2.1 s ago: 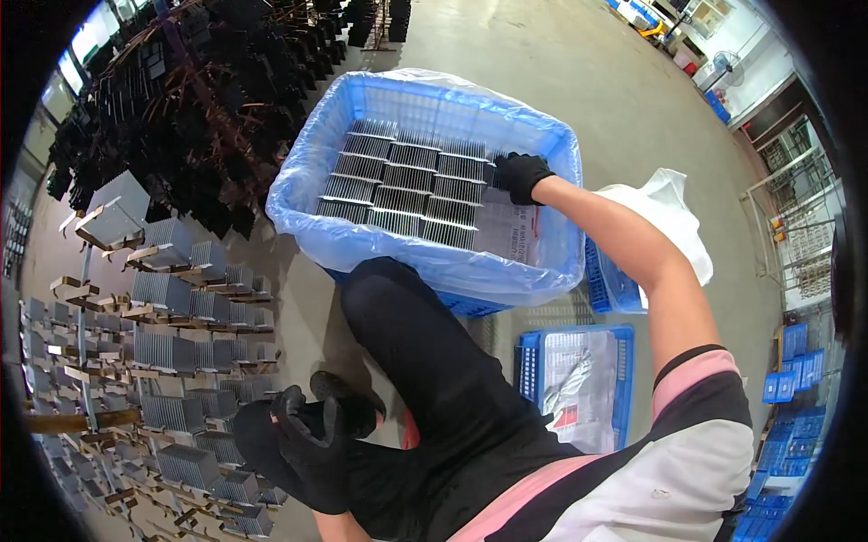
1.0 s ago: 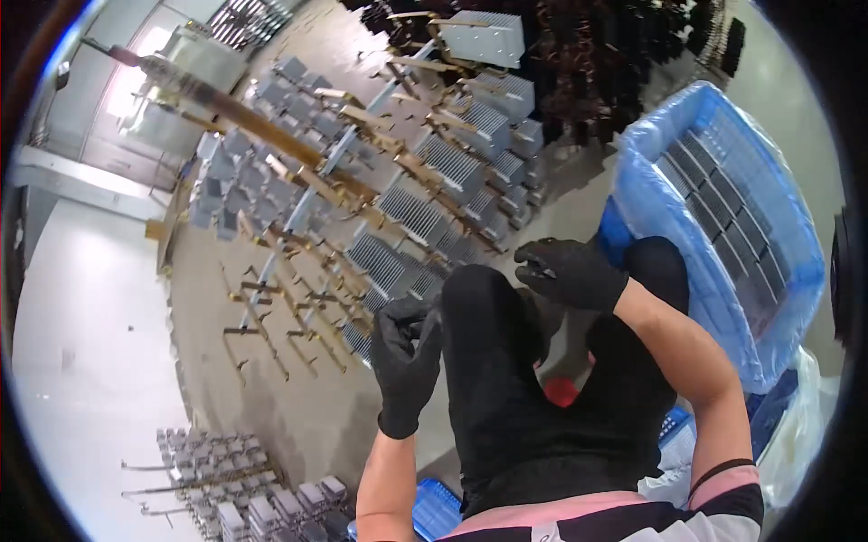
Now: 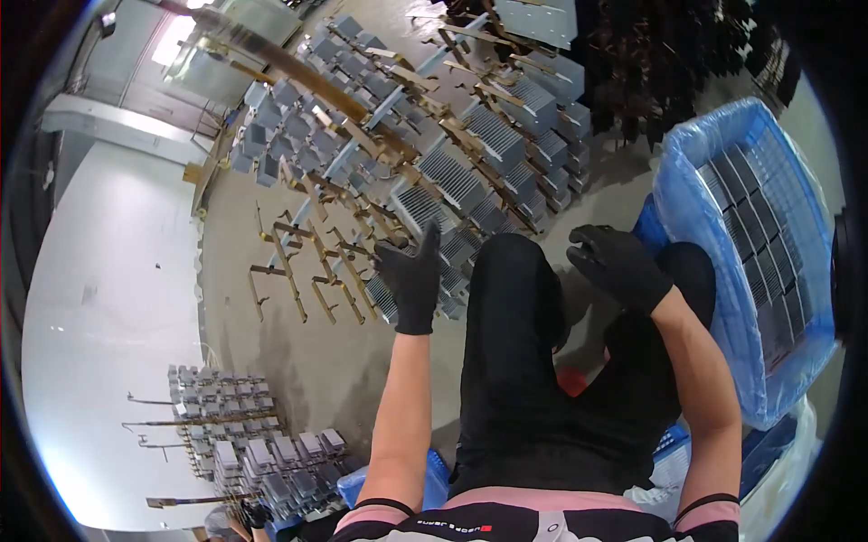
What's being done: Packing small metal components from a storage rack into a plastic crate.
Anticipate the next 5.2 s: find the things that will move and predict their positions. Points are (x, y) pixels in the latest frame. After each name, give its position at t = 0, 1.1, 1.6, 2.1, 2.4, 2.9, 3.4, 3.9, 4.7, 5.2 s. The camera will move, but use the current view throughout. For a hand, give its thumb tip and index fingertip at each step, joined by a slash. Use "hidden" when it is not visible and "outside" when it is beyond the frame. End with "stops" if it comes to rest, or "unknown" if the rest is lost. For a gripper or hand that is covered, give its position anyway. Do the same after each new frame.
silver finned heat sink: (420, 213) (633, 267) (786, 315) (780, 312) (781, 317) stops
silver finned heat sink: (537, 18) (537, 18) (537, 18) (537, 18) (537, 18) (537, 18) (528, 16) (519, 15) (787, 166) (771, 340)
left hand: (430, 229)/(416, 244) (609, 338)/(590, 285) (584, 284)/(565, 254) (589, 283)/(577, 258) (594, 295)/(583, 281) (574, 56)/(557, 52) (518, 4)/(520, 5) outside (580, 235)/(571, 241) (596, 274)/(589, 271)
right hand: (578, 254)/(579, 234) (639, 317)/(685, 236) (785, 339)/(799, 300) (776, 336)/(783, 320) (777, 331)/(783, 316) (570, 39)/outside (524, 27)/(528, 26) (528, 29)/(524, 13) (785, 198)/(793, 158) (766, 369)/(782, 328)

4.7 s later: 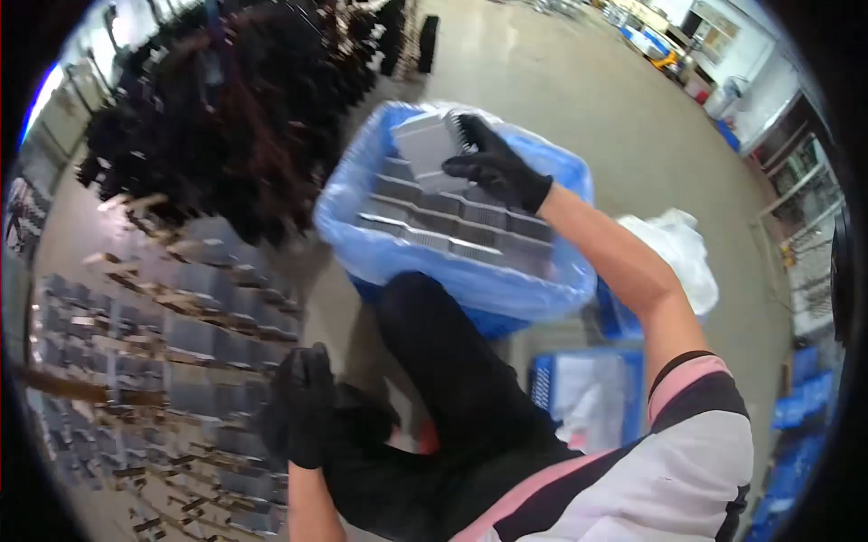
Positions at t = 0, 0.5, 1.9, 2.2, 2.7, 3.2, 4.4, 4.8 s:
silver finned heat sink: (434, 149) (535, 253) hidden hidden hidden hidden (531, 255) (531, 255)
silver finned heat sink: (197, 397) (197, 397) (197, 397) (197, 397) (193, 393) (195, 392) (497, 197) (530, 271)
left hand: (321, 359)/(320, 368) (357, 374)/(351, 376) (264, 433)/(252, 426) (234, 431)/(222, 420) (230, 417)/(217, 406) (216, 416)/(215, 412) (292, 421)/(265, 416) (284, 415)/(262, 414)
right hand: (448, 173)/(439, 133) (553, 269)/(536, 236) (331, 349)/(300, 317) (247, 427)/(204, 398) (232, 407)/(197, 390) (236, 410)/(203, 379) (516, 226)/(502, 177) (549, 285)/(530, 260)

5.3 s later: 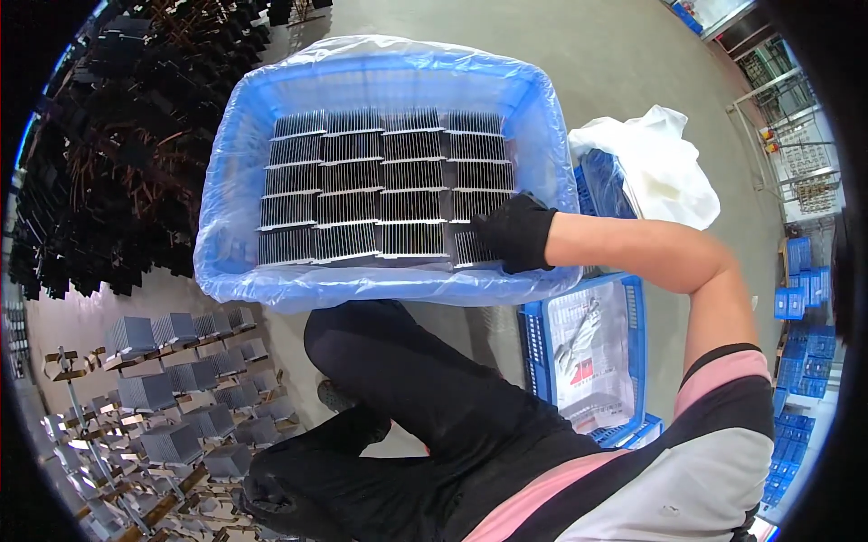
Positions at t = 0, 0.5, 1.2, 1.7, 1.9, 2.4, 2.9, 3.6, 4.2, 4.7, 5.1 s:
silver finned heat sink: (475, 245) (504, 245) (504, 245) (504, 245) (504, 245) (504, 245) (504, 245) (504, 245) hidden hidden hidden
newspaper sheet with red picture: (591, 352) (591, 352) (591, 352) (591, 352) (610, 355) (618, 357) (667, 365) (750, 381) (663, 229) (455, 141) (430, 184)
left hand: (265, 468)/(253, 470) (277, 465)/(253, 470) (264, 479)/(246, 471) (258, 464)/(243, 460) (257, 459)/(238, 451) (259, 423)/(239, 413) (268, 360)/(255, 345) (628, 361)/(624, 302) (507, 127)/(506, 129) (263, 176)/(263, 166) (287, 218)/(271, 204)
right hand: (518, 261)/(496, 229) (513, 238)/(497, 214) (614, 258)/(611, 259) (540, 343)/(554, 334) (538, 338)/(552, 331) (557, 346)/(558, 340) (591, 342)/(595, 326) (656, 303)/(653, 297) (547, 377)/(605, 293) (528, 205)/(492, 171) (504, 220)/(469, 204)

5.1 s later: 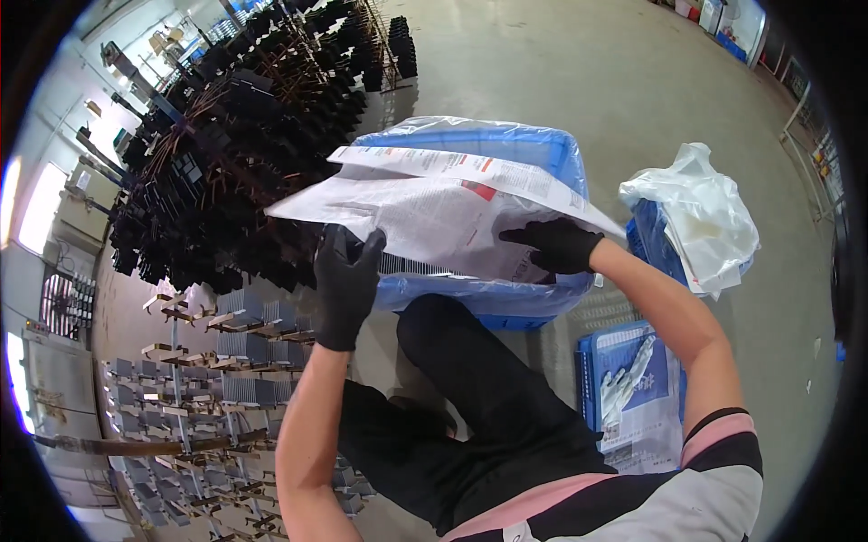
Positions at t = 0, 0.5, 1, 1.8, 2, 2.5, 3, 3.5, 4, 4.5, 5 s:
newspaper sheet with red picture: (445, 207) (418, 197) (431, 193) (445, 190) (449, 192) (452, 194) (454, 197) (453, 203) (446, 195) (440, 192) (448, 194)
left hand: (371, 241)/(361, 232) (355, 263)/(354, 266) (390, 217)/(391, 179) (436, 272)/(439, 223) (435, 266)/(440, 220) (416, 219)/(410, 183) (408, 216)/(396, 182) (384, 285)/(403, 227) (384, 287)/(403, 226) (381, 289)/(404, 227) (371, 283)/(403, 227)
right hand: (533, 252)/(506, 241) (513, 256)/(493, 225) (499, 252)/(480, 216) (476, 234)/(468, 207) (468, 218)/(464, 190) (485, 221)/(486, 174) (486, 221)/(492, 172) unknown

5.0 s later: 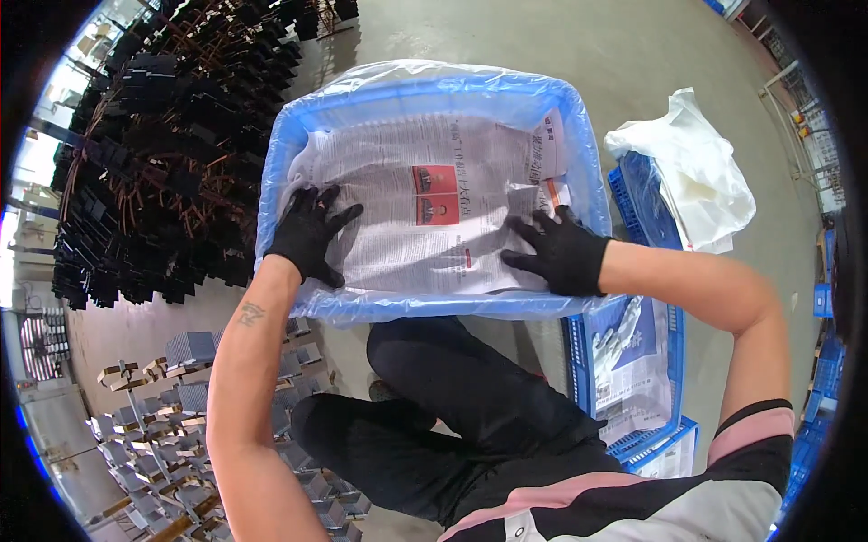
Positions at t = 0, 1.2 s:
left hand: (331, 282)/(361, 207) (344, 244)/(359, 161)
right hand: (539, 269)/(497, 258) (489, 200)/(483, 140)

